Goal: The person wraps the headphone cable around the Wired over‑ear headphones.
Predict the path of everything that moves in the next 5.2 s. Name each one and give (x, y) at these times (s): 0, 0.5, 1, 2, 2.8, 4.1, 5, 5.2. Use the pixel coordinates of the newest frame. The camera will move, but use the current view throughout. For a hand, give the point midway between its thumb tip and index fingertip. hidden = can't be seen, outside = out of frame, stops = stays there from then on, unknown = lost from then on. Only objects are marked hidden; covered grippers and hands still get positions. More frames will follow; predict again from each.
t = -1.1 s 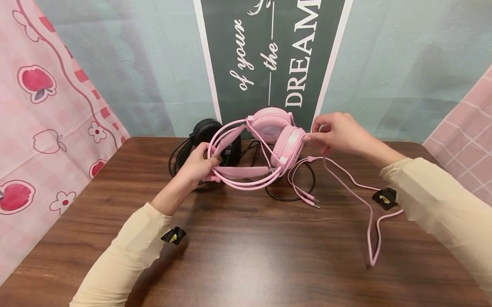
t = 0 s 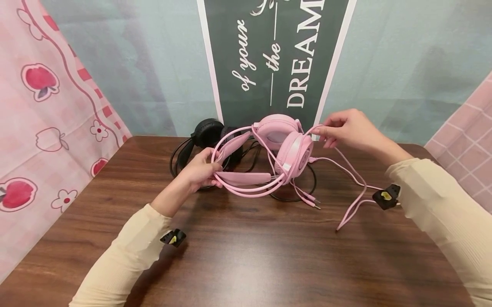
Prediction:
pink wired over-ear headphones: (264, 154) (267, 154) (273, 165) (271, 171) (274, 178) (297, 196) (291, 179) (285, 167)
left hand: (226, 163) (227, 161) (232, 167) (226, 171) (228, 176) (250, 180) (241, 173) (237, 169)
right hand: (322, 134) (315, 135) (324, 135) (342, 136) (339, 127) (314, 132) (329, 146) (335, 146)

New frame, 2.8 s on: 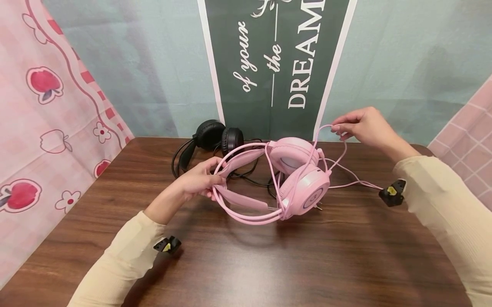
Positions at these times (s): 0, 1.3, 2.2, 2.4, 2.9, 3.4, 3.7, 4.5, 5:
pink wired over-ear headphones: (275, 178) (298, 196) (292, 179) (286, 168) (277, 146) (266, 134) (253, 123) (247, 121) (244, 122)
left hand: (229, 177) (251, 181) (243, 174) (238, 170) (231, 162) (224, 159) (217, 153) stops
right hand: (341, 127) (315, 132) (331, 146) (336, 147) (340, 147) (343, 157) (348, 162) (344, 165) (331, 181)

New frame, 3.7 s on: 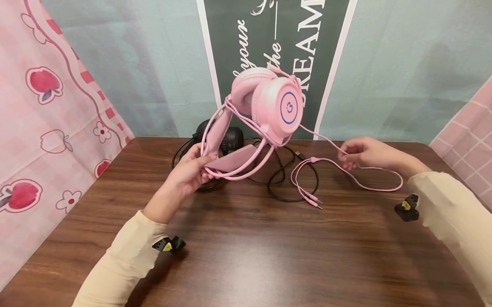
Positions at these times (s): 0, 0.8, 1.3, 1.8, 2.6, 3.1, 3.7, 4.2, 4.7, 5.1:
pink wired over-ear headphones: (253, 122) (247, 121) (244, 121) (238, 124) (248, 133) (262, 147) (270, 158) (273, 160) (276, 166) (277, 166)
left hand: (217, 153) (214, 154) (214, 154) (212, 156) (218, 159) (227, 163) (233, 169) (235, 172) (235, 175) (236, 176)
right hand: (349, 161) (344, 164) (331, 181) (327, 178) (321, 156) (319, 142) (317, 145) (326, 140) (343, 120) (351, 119)

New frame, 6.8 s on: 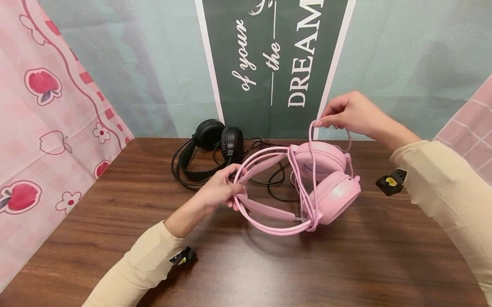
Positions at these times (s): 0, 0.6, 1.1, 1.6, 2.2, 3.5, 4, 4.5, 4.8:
pink wired over-ear headphones: (297, 188) (300, 190) (301, 190) (300, 192) (294, 183) (265, 141) (261, 136) (249, 125) (245, 123)
left hand: (250, 184) (252, 182) (252, 180) (251, 179) (243, 177) (224, 164) (221, 161) (214, 155) (210, 154)
right hand: (326, 124) (323, 128) (321, 133) (330, 142) (349, 148) (344, 161) (343, 164) (341, 175) (338, 174)

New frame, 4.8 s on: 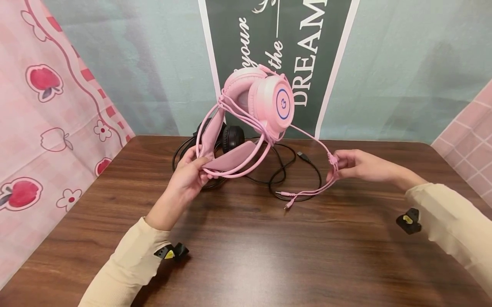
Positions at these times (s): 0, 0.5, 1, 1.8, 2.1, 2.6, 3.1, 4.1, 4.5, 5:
pink wired over-ear headphones: (247, 122) (233, 106) (235, 121) (247, 137) (255, 145) (270, 156) (273, 161) (286, 177) (289, 179) (295, 185)
left hand: (212, 152) (206, 147) (208, 153) (218, 161) (224, 164) (235, 168) (237, 173) (244, 181) (245, 182) (250, 184)
right hand: (340, 174) (336, 167) (326, 174) (322, 171) (324, 163) (325, 152) (321, 145) (332, 131) (333, 132) (322, 137)

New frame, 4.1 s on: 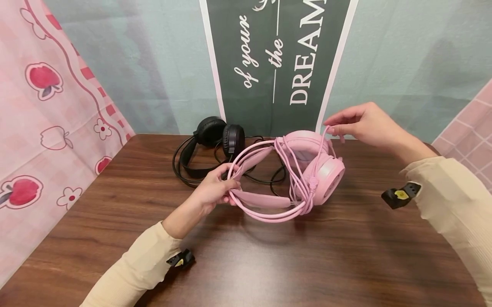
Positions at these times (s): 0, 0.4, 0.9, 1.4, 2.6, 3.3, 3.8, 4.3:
pink wired over-ear headphones: (287, 175) (289, 177) (296, 183) (300, 187) (298, 170) (315, 174) (315, 178) (312, 179)
left hand: (245, 179) (246, 181) (251, 182) (253, 184) (258, 174) (277, 177) (279, 181) (279, 186)
right hand: (333, 129) (333, 129) (323, 135) (326, 127) (362, 157) (378, 158) (374, 148) (315, 186)

